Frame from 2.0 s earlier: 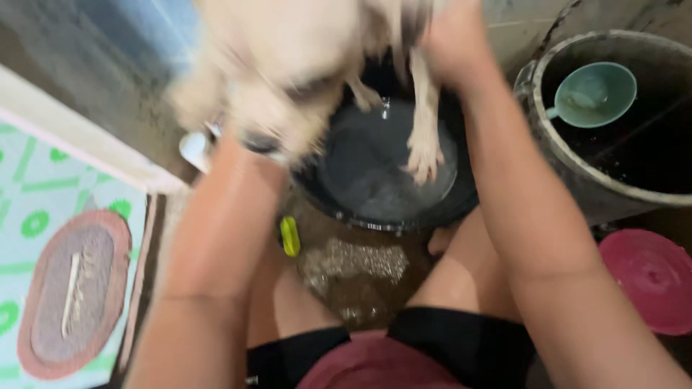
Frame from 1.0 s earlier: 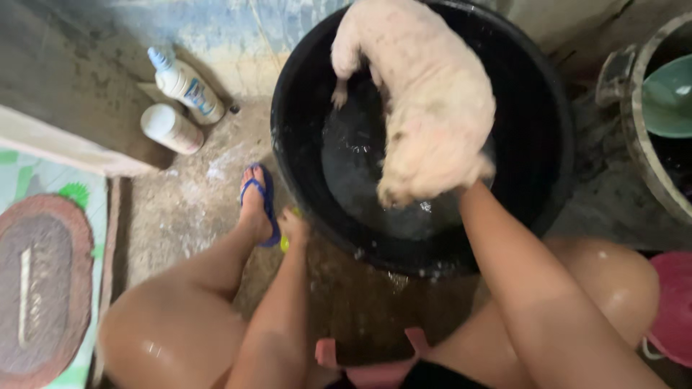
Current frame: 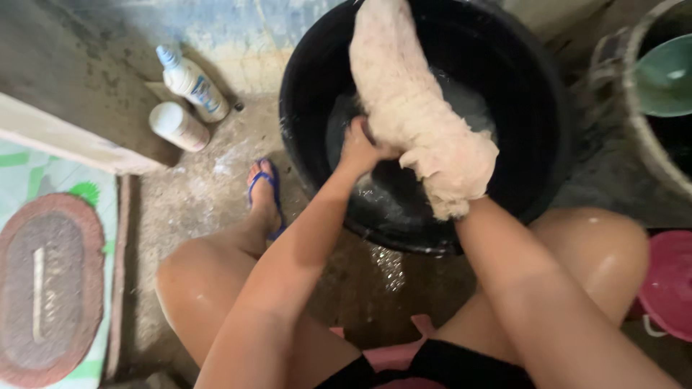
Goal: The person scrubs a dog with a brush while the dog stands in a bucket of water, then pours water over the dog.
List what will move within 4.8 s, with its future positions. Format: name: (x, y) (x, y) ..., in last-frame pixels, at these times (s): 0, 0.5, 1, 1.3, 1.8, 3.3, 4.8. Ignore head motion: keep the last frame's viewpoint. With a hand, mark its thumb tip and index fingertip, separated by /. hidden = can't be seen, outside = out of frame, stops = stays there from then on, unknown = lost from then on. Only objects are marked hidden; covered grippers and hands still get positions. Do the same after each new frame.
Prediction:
wet cream-colored dog: (413, 108) (420, 127) (405, 119) (390, 135) (432, 139) (436, 77) (452, 139)
left hand: (398, 158)/(368, 114) (401, 147)/(397, 126) (381, 138)/(378, 122) (378, 136)/(375, 121) (400, 137)/(397, 123) (425, 86)/(427, 83) (402, 130)/(407, 128)
right hand: (414, 170)/(414, 169) (470, 138)/(463, 141) (417, 96)/(395, 103) (441, 73)/(434, 60) (483, 127)/(471, 120) (540, 79)/(532, 63) (344, 250)/(339, 247)

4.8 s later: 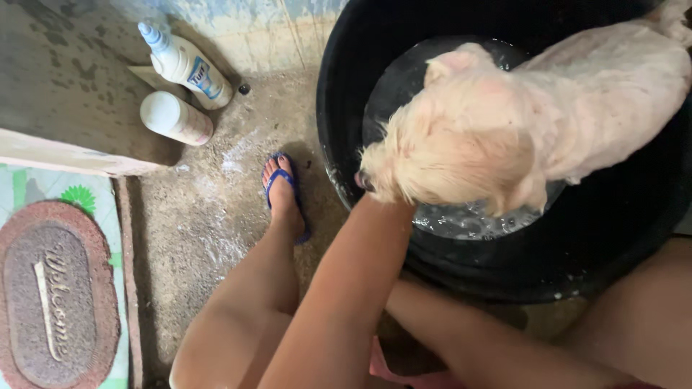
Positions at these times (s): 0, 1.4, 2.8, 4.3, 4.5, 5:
wet cream-colored dog: (530, 119) outside outside outside outside outside
yellow-green scrub brush: hidden (671, 83) outside (539, 192) outside outside
left hand: (459, 106)/(462, 103) (523, 85)/(520, 102) outside (581, 34)/(581, 25) (594, 58)/(599, 42) outside
right hand: (373, 246)/(367, 241) (634, 55)/(632, 10) outside (518, 212)/(565, 134) (666, 84)/outside outside

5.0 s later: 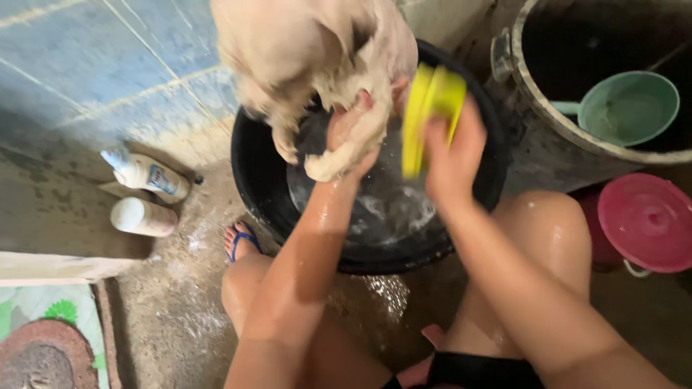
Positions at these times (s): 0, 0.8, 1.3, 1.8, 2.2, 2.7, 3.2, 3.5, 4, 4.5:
wet cream-colored dog: (319, 54) (307, 53) (323, 58) (329, 66) (351, 66) (378, 70) (378, 70) (392, 71) (360, 77) (349, 71)
yellow-green scrub brush: (430, 115) (370, 179) (387, 177) (383, 182) (383, 136) (356, 178) (375, 144) (403, 215) (388, 155) (362, 170)
left hand: (365, 92)/(387, 77) (362, 91)/(372, 68) (380, 101)/(378, 85) (382, 103)/(379, 87) (394, 106)/(400, 102) (407, 109)/(413, 102) (397, 132)/(409, 108) (402, 121)/(417, 104) (394, 100)/(407, 110) (386, 79)/(391, 100)
right hand: (419, 127)/(420, 103) (383, 155)/(384, 142) (394, 150)/(391, 141) (384, 166)/(388, 149) (370, 151)/(385, 119) (348, 190)/(361, 146) (353, 181)/(372, 137) (393, 231)/(393, 182) (379, 189)/(401, 144) (361, 203)/(383, 154)

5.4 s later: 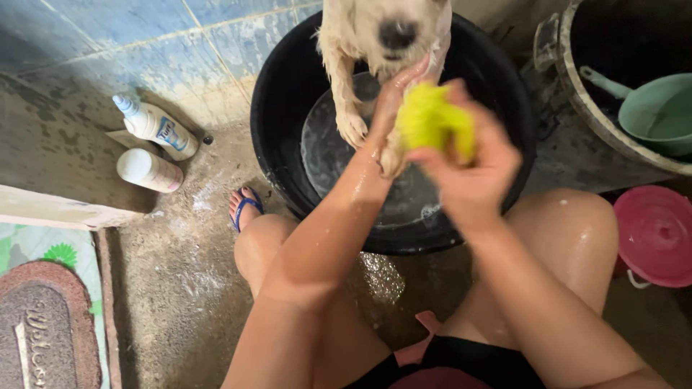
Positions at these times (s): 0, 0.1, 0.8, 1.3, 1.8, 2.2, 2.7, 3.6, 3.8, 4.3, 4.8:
wet cream-colored dog: (384, 43) (387, 46) (419, 54) (371, 63) (379, 64) (352, 51) (342, 40) (345, 34) (344, 36) (341, 39) (336, 43)
yellow-green scrub brush: (435, 122) (400, 164) (461, 138) (454, 114) (490, 131) (543, 117) (576, 77) (507, 111) (640, 90) (594, 86) (562, 112)
left hand: (423, 60)/(417, 86) (422, 67)/(419, 90) (417, 85)/(432, 78) (390, 64)/(409, 50) (448, 138)/(450, 116) (476, 131)/(473, 103) (497, 99)/(472, 87) (486, 100)/(467, 86) (494, 99)/(468, 88) (488, 103)/(464, 90) (494, 100)/(462, 89)
right hand: (418, 160)/(448, 118) (394, 187)/(424, 143) (399, 159)/(428, 132) (447, 135)/(437, 125) (510, 136)/(487, 130) (535, 134)/(586, 69) (527, 106)/(606, 61) (486, 125)/(554, 85) (554, 115)/(638, 86) (531, 113)/(623, 84) (532, 122)/(617, 97)

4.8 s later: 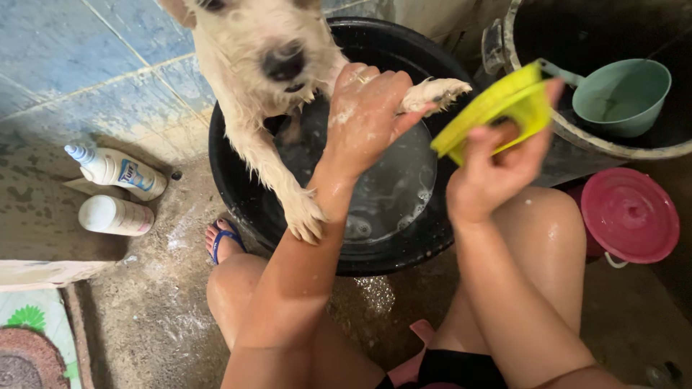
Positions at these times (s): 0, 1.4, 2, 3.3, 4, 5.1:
wet cream-colored dog: (272, 70) (276, 64) (292, 82) (264, 164) (265, 157) (357, 132)
yellow-green scrub brush: (495, 112) (350, 85) hidden (344, 77) (340, 108) hidden
left hand: (432, 108)/(400, 101) (421, 129)/(430, 94) (429, 154)/(432, 126) (398, 201)/(405, 199) (411, 192)/(414, 187) (361, 172)/(342, 159)
right hand: (470, 125)/(542, 94) (395, 66)/(366, 52) (338, 113)/(329, 114) (333, 83)/(349, 61) (345, 149)/(331, 133) (379, 165)/(364, 141)

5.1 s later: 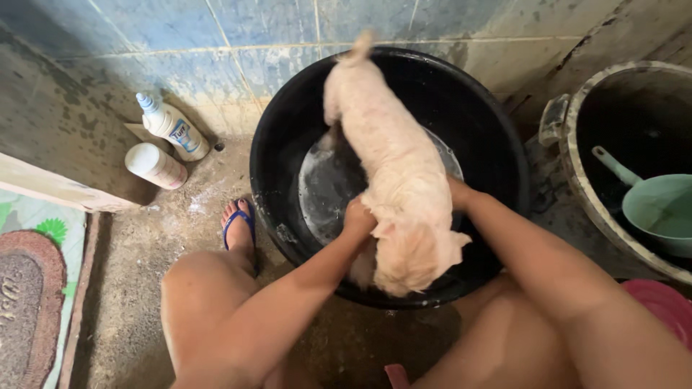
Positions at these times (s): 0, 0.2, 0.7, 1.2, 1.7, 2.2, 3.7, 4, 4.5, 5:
wet cream-colored dog: (398, 168) (394, 162) (374, 172) (365, 191) (372, 192) (370, 195) (362, 202) (385, 176) (354, 212) (363, 208)
yellow-green scrub brush: hidden hidden (408, 175) (367, 149) (455, 89) (378, 120) (393, 138) (318, 183) (408, 204) (431, 211)
left hand: (389, 206)/(376, 188) (378, 186)/(368, 177) (365, 203)/(374, 213) (352, 259)/(353, 165) (350, 257)/(328, 212) (309, 231)/(284, 210) (268, 217)/(256, 193) (269, 224)/(271, 193) (274, 226)/(274, 199) (302, 225)/(276, 204)
right hand: (409, 206)/(402, 177) (423, 209)/(411, 180) (415, 202)/(410, 156) (365, 174)/(365, 126) (424, 113)/(450, 76) (384, 148)/(380, 104) (381, 162)/(388, 118) (315, 218)/(339, 163) (380, 222)/(412, 188) (396, 223)/(432, 194)

